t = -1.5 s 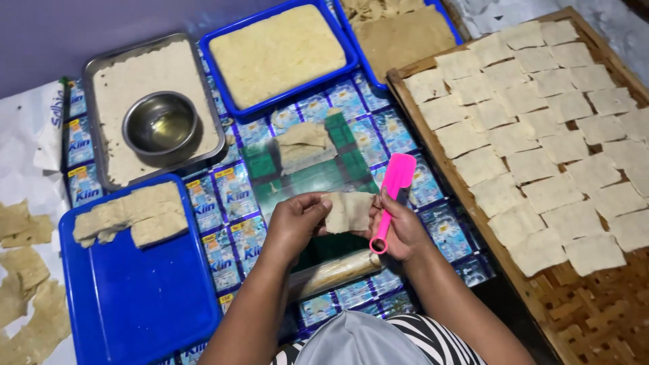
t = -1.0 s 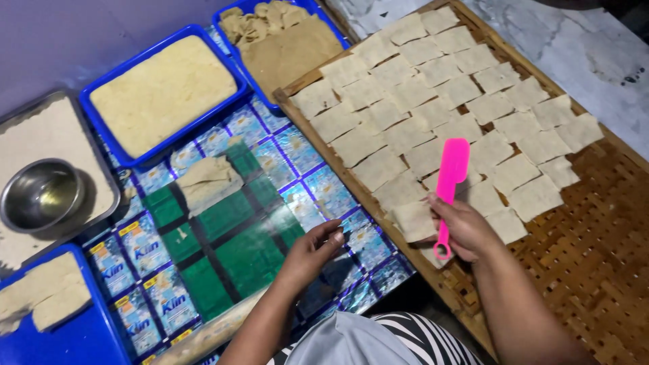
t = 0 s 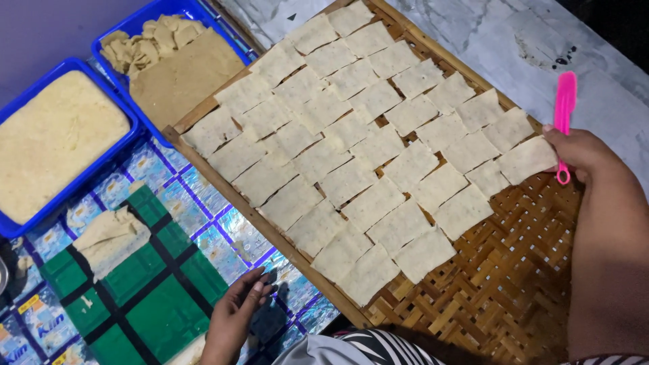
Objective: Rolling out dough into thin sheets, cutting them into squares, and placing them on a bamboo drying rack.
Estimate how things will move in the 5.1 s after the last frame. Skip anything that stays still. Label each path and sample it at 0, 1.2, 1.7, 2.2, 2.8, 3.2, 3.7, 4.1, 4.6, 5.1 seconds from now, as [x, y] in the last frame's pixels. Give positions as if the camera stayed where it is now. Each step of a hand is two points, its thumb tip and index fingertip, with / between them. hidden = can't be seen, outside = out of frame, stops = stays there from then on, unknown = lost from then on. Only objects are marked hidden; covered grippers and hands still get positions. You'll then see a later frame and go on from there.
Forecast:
pink plastic spatula: [564, 122] hidden hidden [611, 363] [537, 331] [541, 327] [302, 280] [264, 265] [167, 232] [196, 264]
wooden rolling pin: [191, 353] [191, 353] [191, 353] hidden hidden hidden outside outside outside outside
woven bamboo drying rack: [451, 218] [441, 242] [441, 244] [412, 209] [378, 182] [389, 164] [400, 120] stops
thin pale dough square: [528, 159] [501, 265] [501, 265] [501, 265] [501, 265] [501, 265] [501, 265] hidden hidden hidden
left hand: [258, 286]/[262, 272] [274, 254]/[291, 252] [259, 237]/[277, 233] [212, 209]/[228, 212] [179, 158]/[200, 155] [218, 232]/[212, 207] outside outside outside outside

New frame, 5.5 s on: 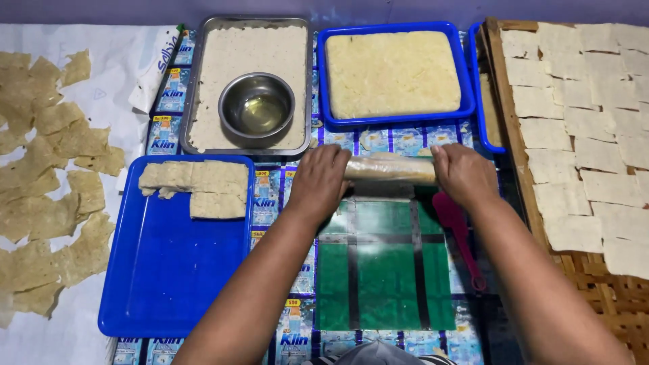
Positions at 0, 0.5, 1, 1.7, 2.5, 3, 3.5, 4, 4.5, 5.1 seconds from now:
wooden rolling pin: [390, 169] [385, 168] [382, 180] [382, 192] [381, 216] [381, 206] [380, 224] [378, 214] [377, 212] [378, 220]
left hand: [348, 180]/[347, 154] [353, 153]/[342, 154] [349, 166]/[339, 168] [338, 168]/[339, 148] [347, 203]/[340, 180] [341, 191]/[338, 168] [344, 204]/[338, 179] [340, 183]/[332, 158] [340, 181]/[333, 161] [348, 208]/[337, 184]
right hand: [437, 151]/[445, 163] [423, 149]/[429, 158] [420, 158]/[427, 167] [418, 158]/[417, 134] [417, 196]/[423, 170] [417, 188]/[416, 164] [413, 199]/[419, 180] [407, 179]/[419, 157] [407, 179]/[417, 157] [411, 191]/[420, 166]

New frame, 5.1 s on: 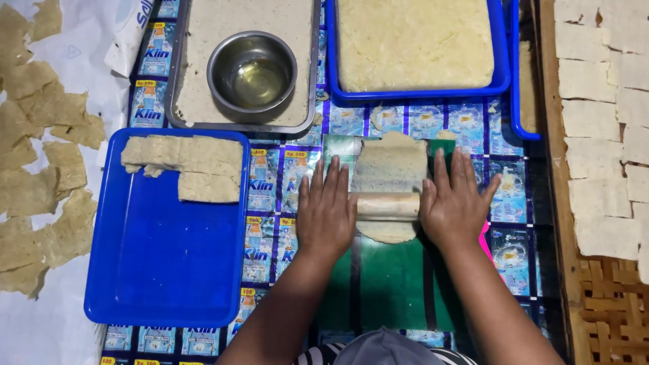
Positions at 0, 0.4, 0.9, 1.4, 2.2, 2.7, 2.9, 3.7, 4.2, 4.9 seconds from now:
pink plastic spatula: [485, 241] [485, 241] [485, 241] [485, 241] [485, 241] [485, 241] [485, 241] [468, 210] [493, 200] [467, 183]
wooden rolling pin: [387, 207] [388, 175] [386, 212] [387, 161] [381, 181] [384, 197] [387, 215] [335, 276] [339, 273] [341, 271]
left hand: [356, 195]/[346, 167] [349, 138]/[341, 106] [353, 224]/[343, 191] [353, 116]/[336, 88] [357, 166]/[346, 139] [356, 200]/[353, 169] [347, 232]/[352, 203] [304, 280]/[311, 261] [315, 281]/[313, 259] [317, 278]/[313, 255]
right hand: [427, 179]/[440, 150] [419, 122]/[440, 94] [416, 216]/[439, 182] [417, 107]/[433, 86] [411, 163]/[431, 131] [410, 194]/[423, 160] [415, 233]/[426, 200] [466, 228]/[478, 223] [489, 206]/[490, 197] [474, 189]/[470, 179]

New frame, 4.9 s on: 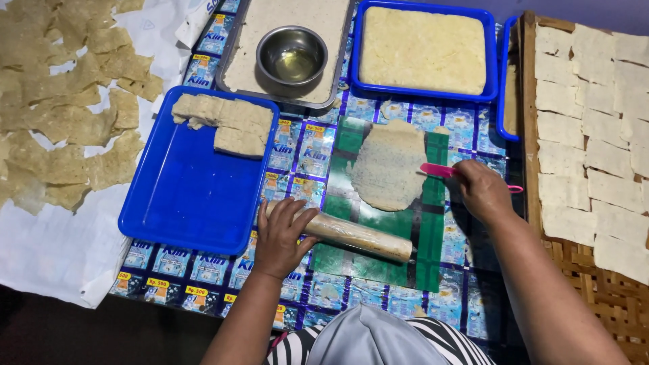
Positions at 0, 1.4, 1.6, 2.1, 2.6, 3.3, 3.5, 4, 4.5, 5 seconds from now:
pink plastic spatula: [454, 174] [421, 168] [411, 167] [385, 161] [449, 200] [456, 180] [455, 185] [439, 211] [431, 220] [418, 216]
wooden rolling pin: [339, 231] [338, 228] [338, 229] [336, 229] [336, 230] [354, 221] [366, 240] [367, 250] [356, 280] [355, 278]
left hand: [317, 237]/[317, 211] [318, 233]/[317, 209] [317, 234]/[317, 208] [315, 236]/[315, 209] [319, 237]/[314, 209] [333, 232]/[326, 204] [345, 246]/[340, 217] [344, 257]/[342, 230] [336, 290]/[329, 259] [336, 288]/[329, 258]
right hand: [461, 184]/[458, 174] [418, 172]/[419, 168] [408, 171]/[410, 167] [380, 168]/[380, 162] [450, 206]/[450, 201] [452, 180]/[454, 176] [454, 187]/[459, 187] [428, 208]/[431, 216] [433, 209]/[430, 213] [420, 208]/[426, 214]

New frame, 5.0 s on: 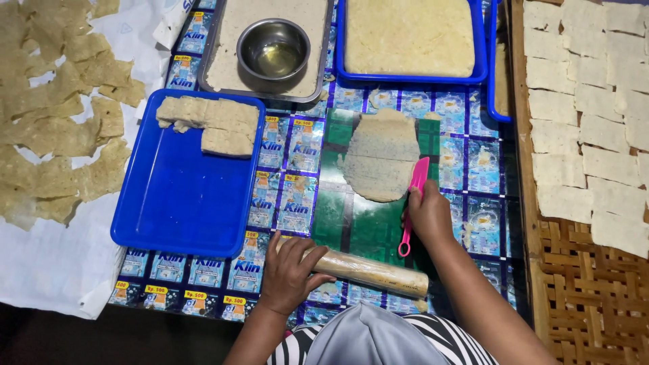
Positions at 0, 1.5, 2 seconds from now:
pink plastic spatula: [414, 200] [469, 214] [469, 214]
wooden rolling pin: [353, 267] [377, 173] [376, 184]
left hand: [334, 278]/[324, 249] [354, 180]/[356, 160] [349, 194]/[350, 170]
right hand: [416, 192]/[422, 198] [413, 174]/[426, 146] [410, 194]/[425, 166]

